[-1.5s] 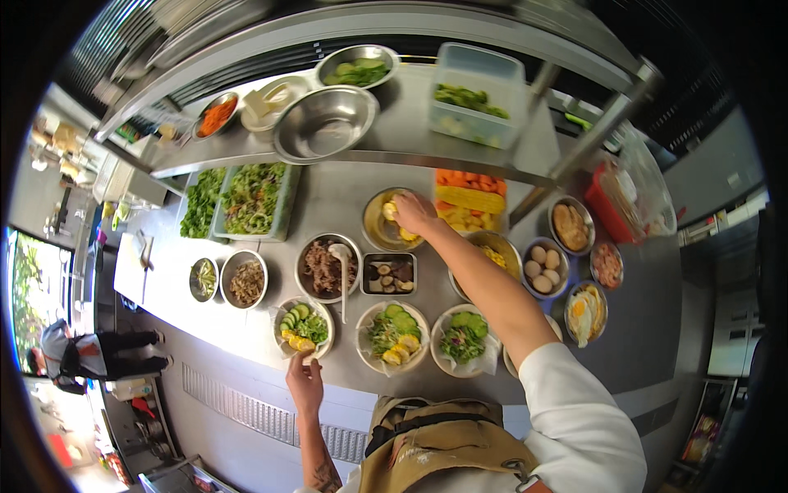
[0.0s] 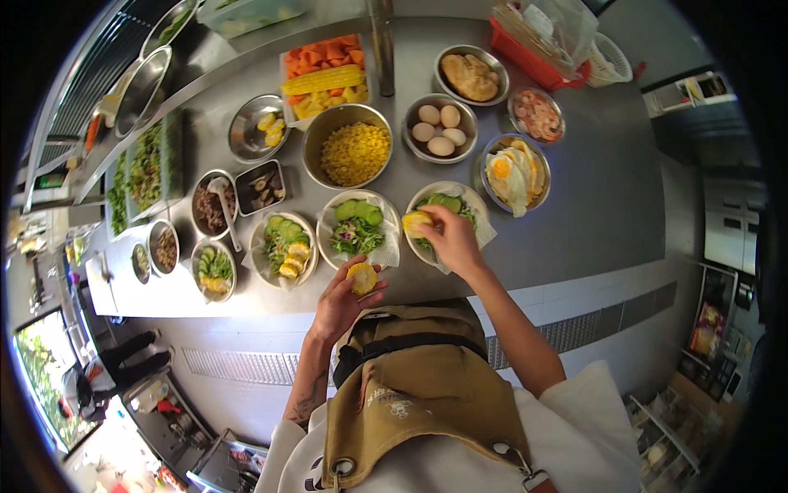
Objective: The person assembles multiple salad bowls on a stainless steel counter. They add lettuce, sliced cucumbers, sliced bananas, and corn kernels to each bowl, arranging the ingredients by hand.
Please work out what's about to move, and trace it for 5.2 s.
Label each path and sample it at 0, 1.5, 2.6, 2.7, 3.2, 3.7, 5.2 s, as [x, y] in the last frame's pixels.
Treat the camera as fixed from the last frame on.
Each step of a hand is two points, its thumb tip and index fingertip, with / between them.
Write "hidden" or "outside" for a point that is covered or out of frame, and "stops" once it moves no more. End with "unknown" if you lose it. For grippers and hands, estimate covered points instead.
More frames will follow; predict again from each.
yellow corn cob slices: [416, 223] [385, 228] [377, 235] stops
yellow corn cob slices: [271, 128] [271, 128] [290, 139] [289, 139] [251, 183] [425, 264] [464, 215]
left hand: [349, 274]/[364, 256] [386, 246]/[376, 236] [324, 237]/[319, 232] [314, 239]/[311, 233] [239, 227]/[265, 212] [416, 247]/[430, 237] [437, 264]/[433, 245]
right hand: [419, 224]/[421, 210] [407, 227]/[407, 218] [299, 142]/[278, 133] [294, 143]/[279, 132] [250, 200]/[245, 181] [420, 281]/[428, 245] [471, 231]/[474, 214]

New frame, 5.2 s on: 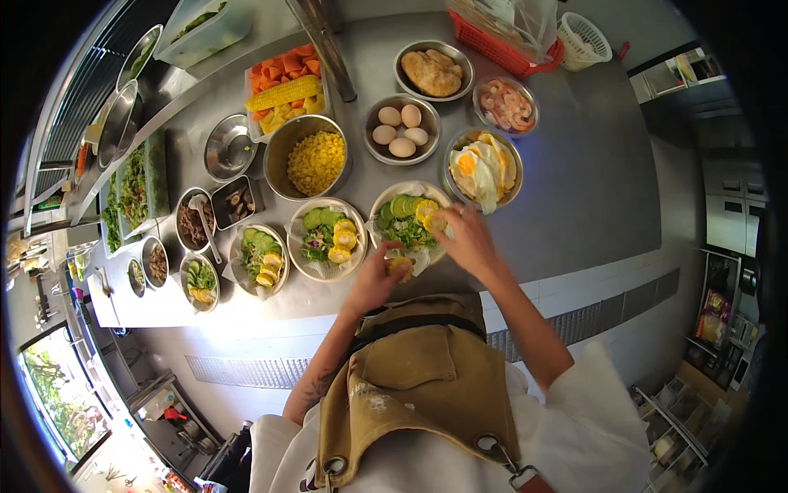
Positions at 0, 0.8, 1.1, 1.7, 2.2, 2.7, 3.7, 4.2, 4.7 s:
left hand: [404, 267]/[400, 248] [336, 290]/[337, 281] [295, 306]/[295, 287] [266, 305]/[263, 291] [262, 304]/[259, 288] [266, 319]/[261, 302] [263, 320]/[262, 305] [268, 322]/[264, 306] [272, 323]/[268, 309]
right hand: [438, 232]/[439, 214] [438, 238]/[440, 226] [440, 215]/[446, 200] [292, 123]/[309, 110] [300, 117]/[322, 101] [301, 115]/[323, 99] [289, 117]/[308, 103] [289, 124]/[299, 114] [289, 126]/[304, 106]

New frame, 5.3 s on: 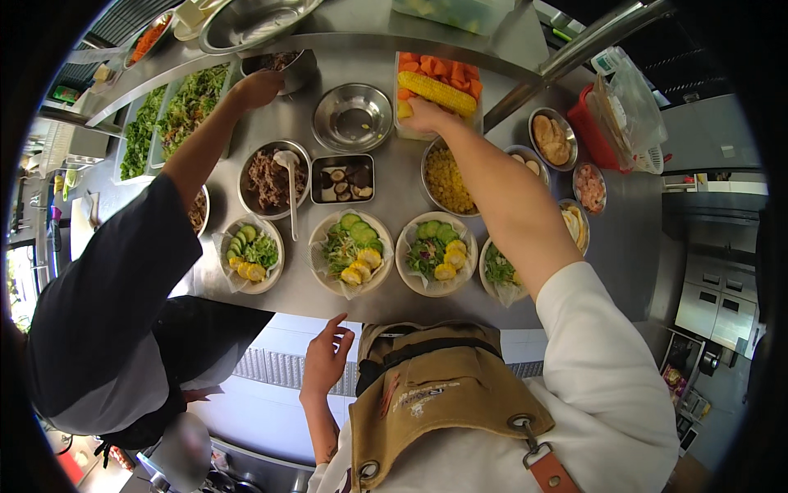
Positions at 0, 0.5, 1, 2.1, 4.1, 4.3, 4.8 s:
handful of yellow potato chunks: [405, 110] [413, 116] [416, 109] [511, 283] [510, 287] [512, 288] [518, 278]
left hand: [351, 333]/[346, 316] [351, 334]/[347, 317] [358, 315]/[355, 299] [483, 286]/[488, 272] [489, 293]/[494, 278] [489, 290]/[492, 281] [441, 256]/[443, 244]
right hand: [396, 125]/[406, 107] [412, 123]/[411, 112] [394, 124]/[411, 117] [507, 292]/[507, 270] [507, 296]/[514, 283] [509, 297]/[515, 283] [427, 131]/[438, 118]

